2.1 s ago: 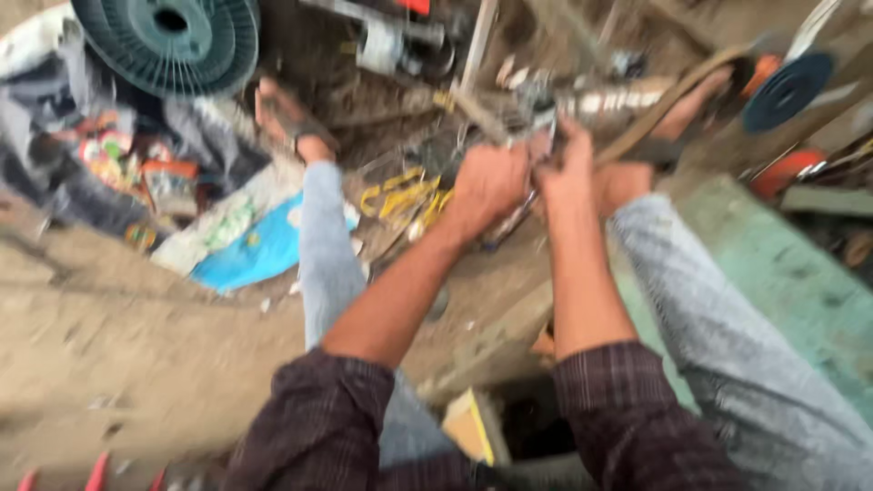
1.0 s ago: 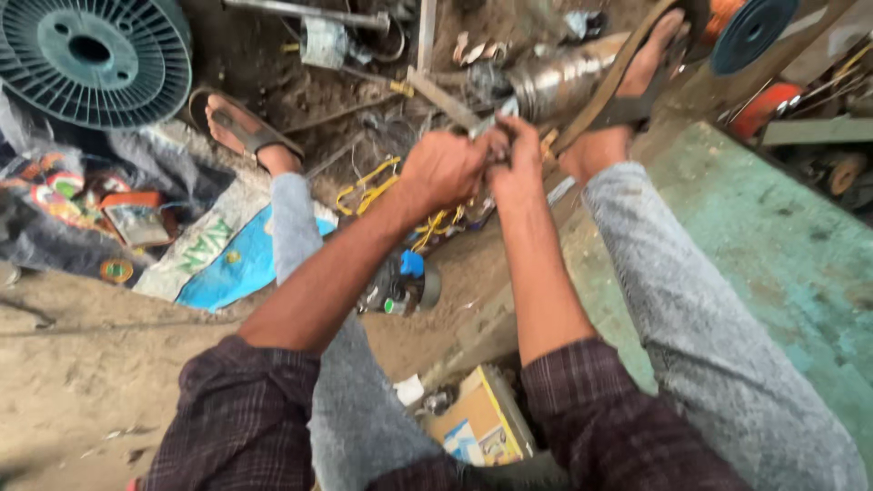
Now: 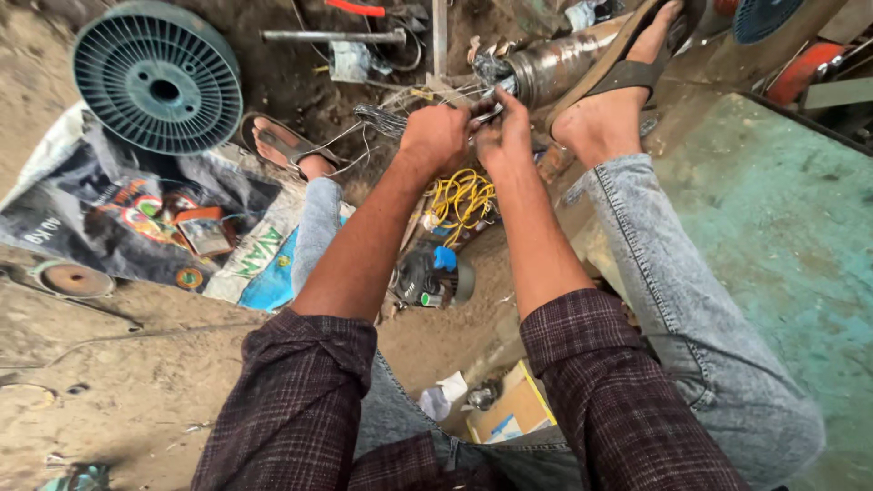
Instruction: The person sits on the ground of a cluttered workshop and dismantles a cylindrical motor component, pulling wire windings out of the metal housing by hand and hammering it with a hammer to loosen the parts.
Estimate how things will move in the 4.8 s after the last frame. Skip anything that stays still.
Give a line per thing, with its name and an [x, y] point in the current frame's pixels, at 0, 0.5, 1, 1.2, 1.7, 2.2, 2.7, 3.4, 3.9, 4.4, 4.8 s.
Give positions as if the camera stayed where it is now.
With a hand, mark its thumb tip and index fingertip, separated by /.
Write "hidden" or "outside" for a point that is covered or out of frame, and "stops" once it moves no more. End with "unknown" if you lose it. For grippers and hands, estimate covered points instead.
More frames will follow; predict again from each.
bundle of silver wire windings: [423, 123] [470, 122] [449, 132] [448, 133] [453, 101] [431, 106] [384, 119] [342, 127] [383, 117] [401, 108] [395, 113]
long steel rod: hidden hidden hidden hidden hidden hidden [495, 145] [472, 123] [519, 205] [439, 169] [518, 169]
left hand: [475, 128]/[460, 128] [484, 141]/[471, 140] [488, 163]/[483, 152] [471, 161]/[466, 151] [446, 124]/[436, 113] [437, 107]/[429, 107] [371, 121]/[355, 120] [306, 140]/[301, 137] [325, 129]/[327, 114] [323, 122]/[284, 84] [311, 120]/[305, 105]
right hand: [500, 84]/[495, 96] [516, 104]/[505, 114] [518, 119]/[517, 126] [511, 105]/[510, 115] [650, 161]/[626, 144] [574, 173]/[564, 179] [489, 165]/[492, 170] [476, 140]/[482, 137] [530, 223]/[530, 220] [476, 203]/[484, 200] [465, 169]/[469, 152]

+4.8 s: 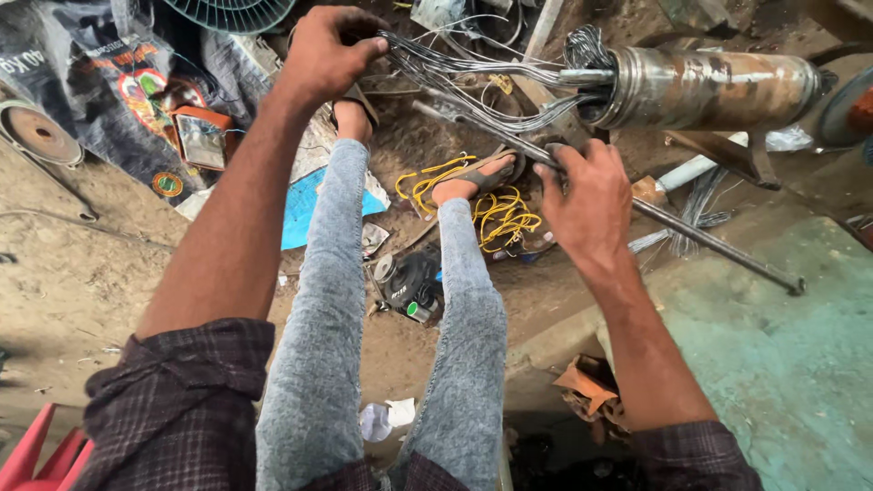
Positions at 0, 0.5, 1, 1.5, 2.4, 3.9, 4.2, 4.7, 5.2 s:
cylindrical metal motor housing: [712, 90] [712, 90] [712, 90] [712, 90] [712, 90] [682, 95] [680, 97] [725, 110] [709, 103]
bundle of silver wire windings: [477, 82] [474, 87] [472, 87] [472, 84] [545, 78] [473, 66] [478, 59] [524, 50] [522, 51]
long steel rod: [607, 195] [577, 169] [575, 172] [558, 161] [552, 175] [549, 122] [549, 134] [586, 135] [572, 127]
left hand: [379, 48]/[379, 29] [374, 58]/[375, 41] [373, 49]/[375, 35] [372, 50]/[369, 35] [506, 119]/[532, 72] [578, 117]/[543, 95] [577, 125]/[545, 91] [617, 130]/[583, 96] [598, 126]/[574, 84]
right hand: [540, 171]/[554, 152] [514, 144]/[528, 130] [513, 145]/[527, 130] [499, 138]/[510, 117] [464, 109]/[469, 85] [729, 109]/[737, 100] [725, 128]/[738, 117] [757, 139]/[775, 136] [739, 126]/[759, 117]

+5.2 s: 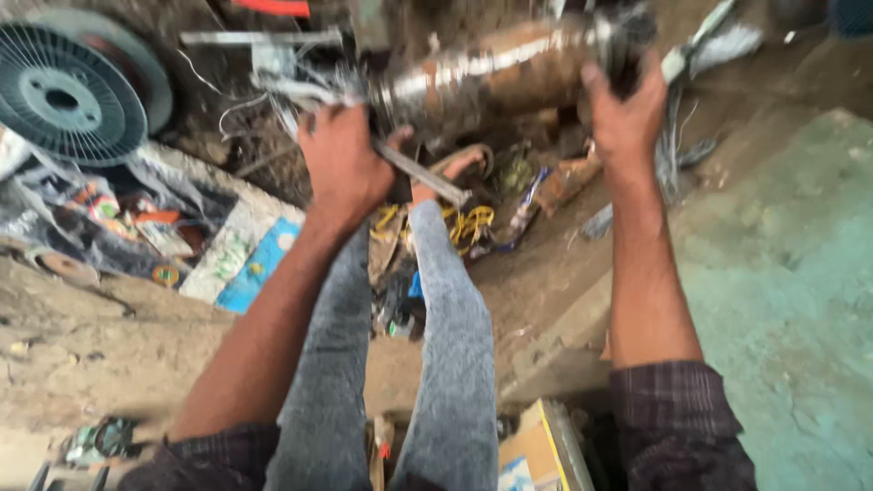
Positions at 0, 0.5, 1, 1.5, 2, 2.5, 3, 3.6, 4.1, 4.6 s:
cylindrical metal motor housing: [498, 75] [490, 90] [501, 83] [508, 81] [521, 61] [472, 92] [472, 92] [472, 92] [513, 65] [512, 57]
bundle of silver wire windings: [300, 95] [299, 90] [303, 91] [300, 89] [312, 91] [322, 126] stops
long steel rod: [382, 147] [382, 156] [397, 160] [409, 155] [413, 134] [404, 155] [422, 194] [409, 184] [382, 114] [390, 100]
hammer with dark handle: hidden hidden hidden hidden hidden hidden [463, 180] [465, 175] [644, 240] [660, 192]
left hand: [409, 135]/[364, 106] [403, 137]/[366, 121] [429, 146]/[378, 119] [424, 140]/[391, 112] [438, 123]/[401, 114] [458, 192]/[462, 144] [445, 175]/[450, 151] [448, 178]/[444, 140] [476, 100]/[470, 52] [471, 86]/[469, 30]
right hand: [589, 70]/[611, 50] [598, 84]/[635, 64] [617, 97]/[639, 76] [634, 94]/[657, 68] [645, 56]/[661, 31] [653, 128]/[671, 117] [455, 189]/[469, 179] [463, 187]/[471, 192] [615, 221]/[618, 239] [662, 168]/[641, 186]

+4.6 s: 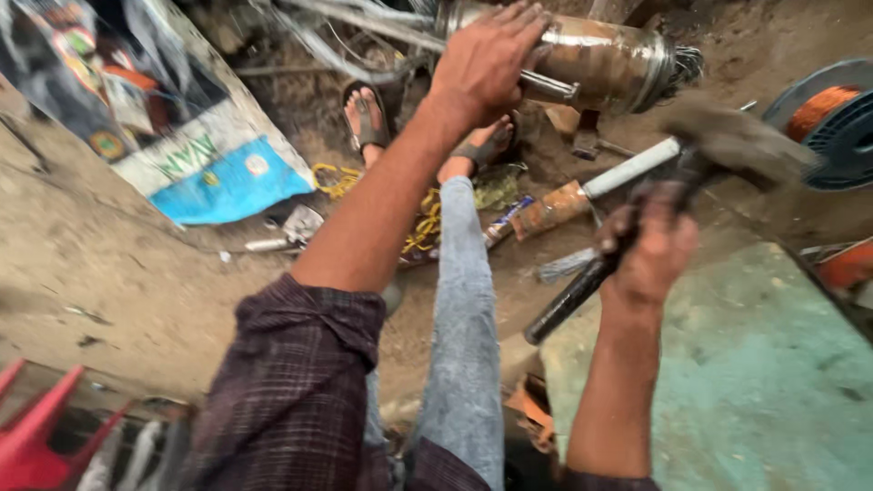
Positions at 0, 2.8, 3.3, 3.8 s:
cylindrical metal motor housing: [566, 57] [586, 63] [586, 66] [566, 67]
long steel rod: [443, 48] [471, 37] [465, 45] [465, 54]
hammer with dark handle: [655, 211] [627, 170] [583, 190] [597, 147]
left hand: [520, 68]/[540, 16] [522, 30]/[528, 12] [515, 32]/[518, 25] [516, 39]/[515, 38]
right hand: [666, 188]/[639, 203] [603, 158]/[627, 155] [567, 176]/[583, 175] [571, 146]/[598, 137]

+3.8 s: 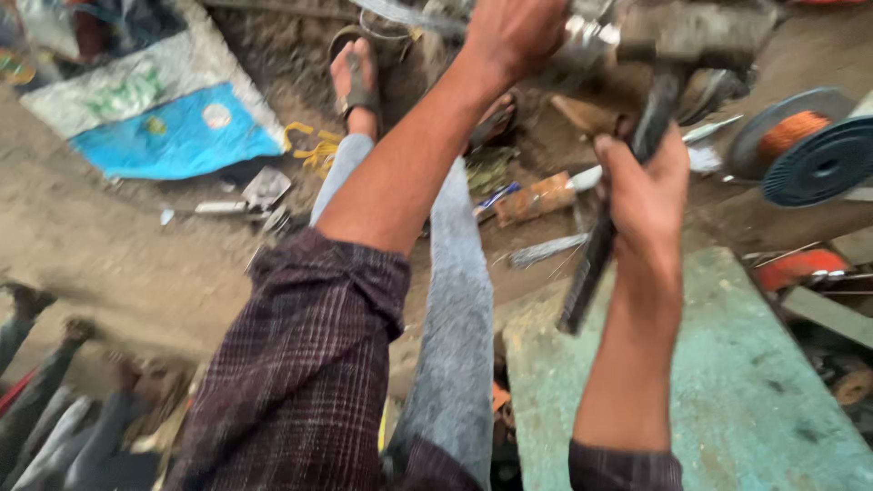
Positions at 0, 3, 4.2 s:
cylindrical metal motor housing: [607, 55] [637, 53] [665, 69]
long steel rod: [498, 20] [495, 16] [466, 27]
hammer with dark handle: [641, 150] [656, 132] [582, 148]
left hand: [559, 13]/[557, 11] [563, 8]/outside [555, 66]/outside
right hand: [613, 145]/[644, 140] [603, 131]/[631, 129] [546, 144]/[583, 124]

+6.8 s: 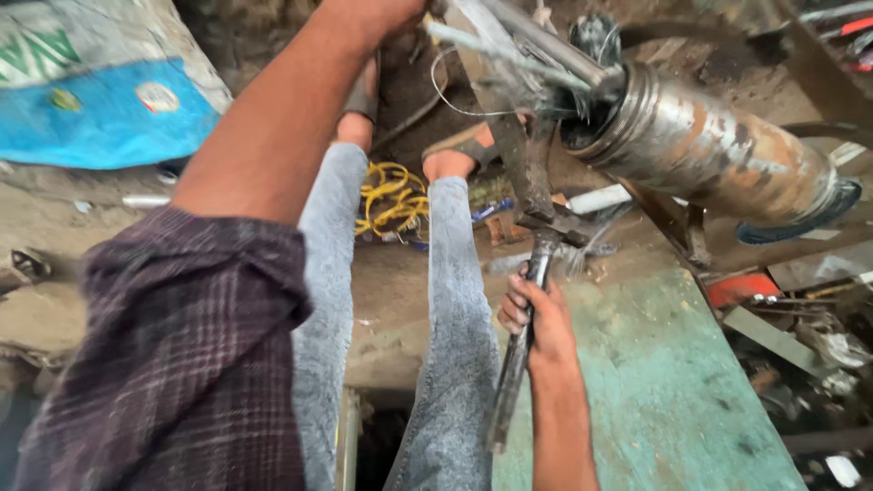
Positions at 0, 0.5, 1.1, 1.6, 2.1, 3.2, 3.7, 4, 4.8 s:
bundle of silver wire windings: hidden outside [67, 117] [92, 116] hidden [330, 95] [342, 76] [316, 62] [117, 53]
hammer with dark handle: [529, 300] [474, 246] [456, 150] [448, 137] [352, 200] stops
right hand: [518, 281]/[524, 275] [467, 210]/[470, 212] [448, 133]/[456, 133] [423, 190]/[437, 176] [285, 187]/[284, 160] [350, 170]/[371, 166] [363, 167]/[385, 165] [342, 139]/[367, 133] [161, 114]/[171, 103]

